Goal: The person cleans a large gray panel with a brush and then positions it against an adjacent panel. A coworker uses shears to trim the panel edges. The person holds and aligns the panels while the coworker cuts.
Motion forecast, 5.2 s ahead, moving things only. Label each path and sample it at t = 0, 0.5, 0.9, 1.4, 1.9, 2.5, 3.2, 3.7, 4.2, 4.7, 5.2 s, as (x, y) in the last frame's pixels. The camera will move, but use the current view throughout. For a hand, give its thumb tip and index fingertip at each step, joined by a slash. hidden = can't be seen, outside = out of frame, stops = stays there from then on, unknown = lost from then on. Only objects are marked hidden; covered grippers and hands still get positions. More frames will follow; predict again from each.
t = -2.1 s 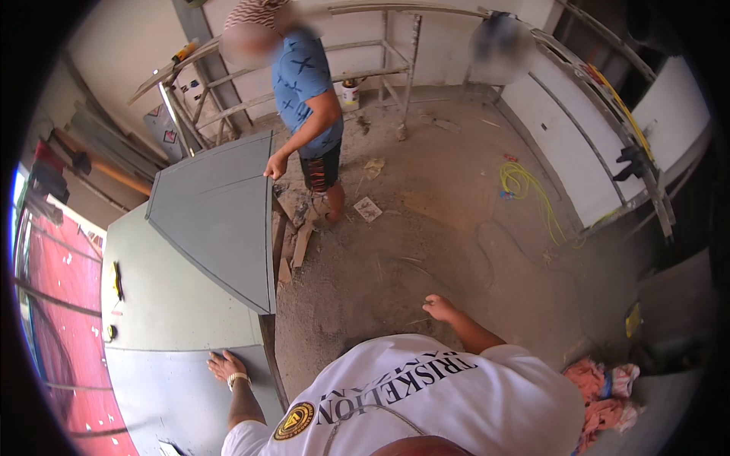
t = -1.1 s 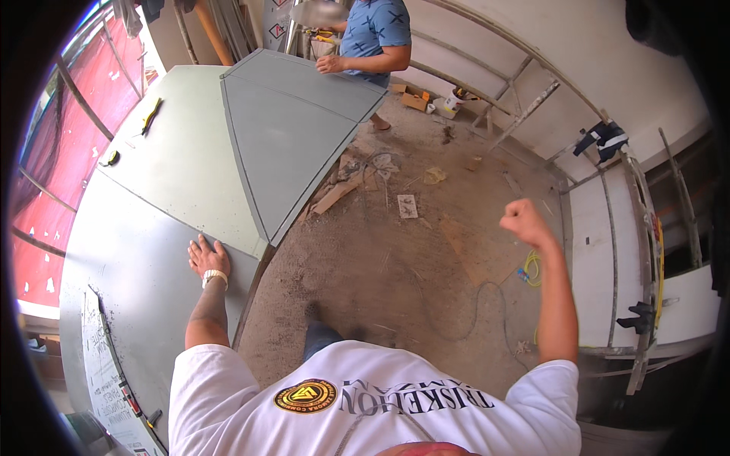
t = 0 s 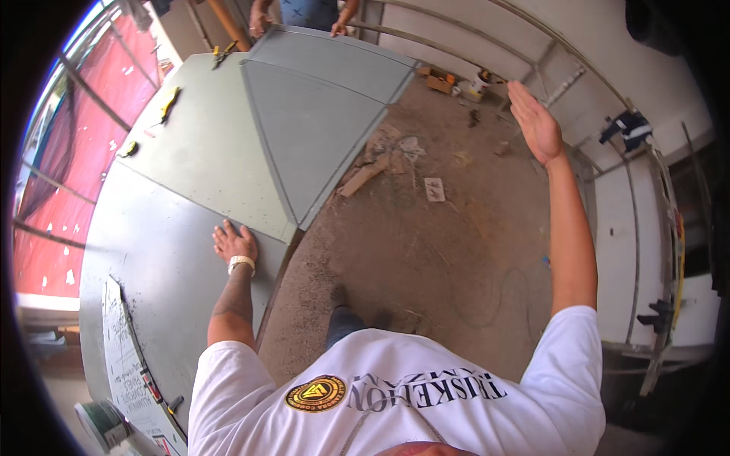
left hand: (243, 227)/(224, 221) (245, 227)/(226, 220) (245, 228)/(226, 222) (243, 228)/(224, 221) (241, 236)/(223, 228) (278, 162)/(260, 158) (303, 154)/(284, 149) stops
right hand: (536, 98)/(516, 83) (439, 214)/(437, 205) (454, 350)/(458, 351) (451, 305)/(452, 299) (446, 274)/(445, 269) (410, 98)/(409, 96) (372, 78)/(379, 79) (370, 77)/(374, 77) (372, 78)/(375, 76) (373, 76)/(375, 73) (367, 75)/(371, 76)

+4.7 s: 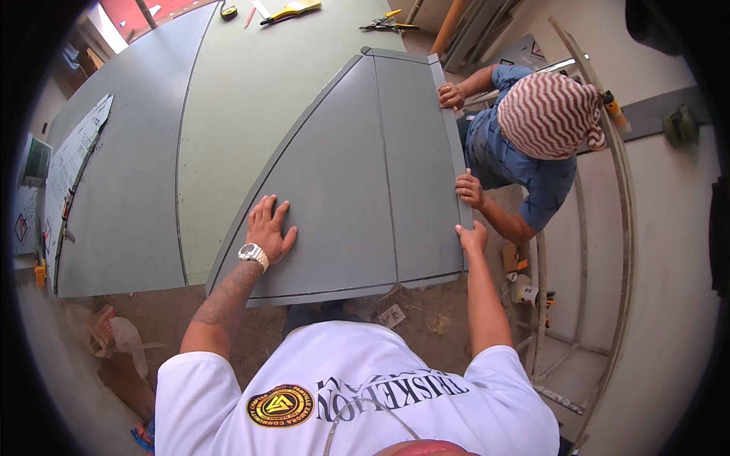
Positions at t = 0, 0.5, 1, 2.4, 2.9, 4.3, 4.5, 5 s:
right hand: (458, 226)/(464, 225) (454, 219)/(459, 219) (456, 212)/(459, 220) (455, 211)/(459, 218) (454, 211)/(460, 219) (453, 235)/(459, 241) stops

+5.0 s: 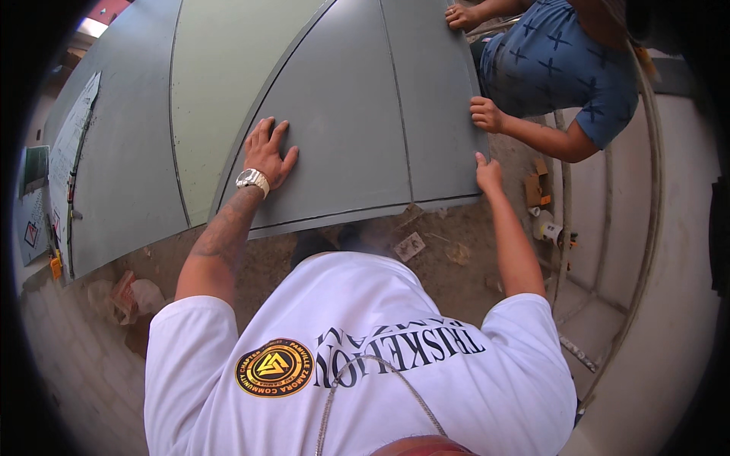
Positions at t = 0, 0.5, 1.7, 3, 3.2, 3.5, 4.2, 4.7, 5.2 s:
gray tapered panel with scored edges: (367, 111) (366, 113) (360, 106) (346, 121) (341, 119) (339, 119) (360, 113) stops
left hand: (292, 150)/(284, 121) (293, 150)/(285, 122) (294, 139)/(281, 118) (247, 155)/(231, 153) (246, 155)/(231, 155) (247, 154)/(232, 155) (246, 155)/(230, 159) (246, 159)/(229, 169) (249, 158)/(231, 172)
right hand: (477, 152)/(482, 161) (477, 151)/(487, 162) (490, 146)/(506, 140) (242, 141)/(243, 134) (241, 143)/(242, 134) (239, 143)/(242, 134) (285, 28)/(292, 20) (310, 15)/(319, 14) (311, 12)/(320, 15)

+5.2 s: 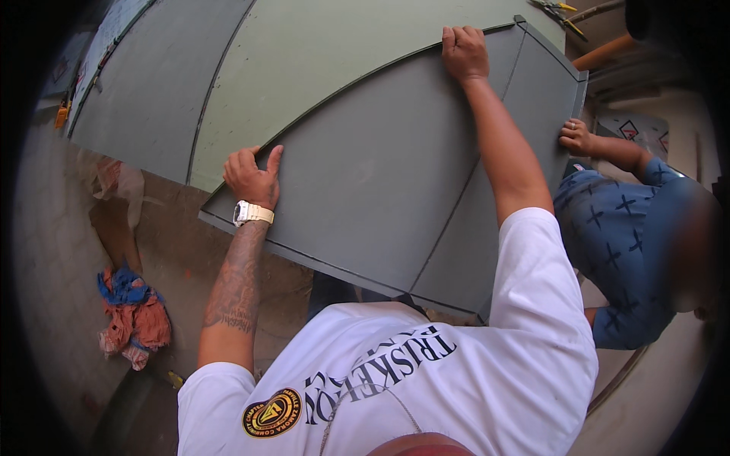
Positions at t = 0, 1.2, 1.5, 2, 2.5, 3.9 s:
gray tapered panel with scored edges: (424, 177) (410, 164) (413, 162) (406, 167) stops
right hand: (443, 28)/(449, 36) (481, 27)/(484, 31) (475, 24)/(481, 26) (412, 50)/(417, 39) (340, 94)/(329, 72) (333, 110)/(337, 89)

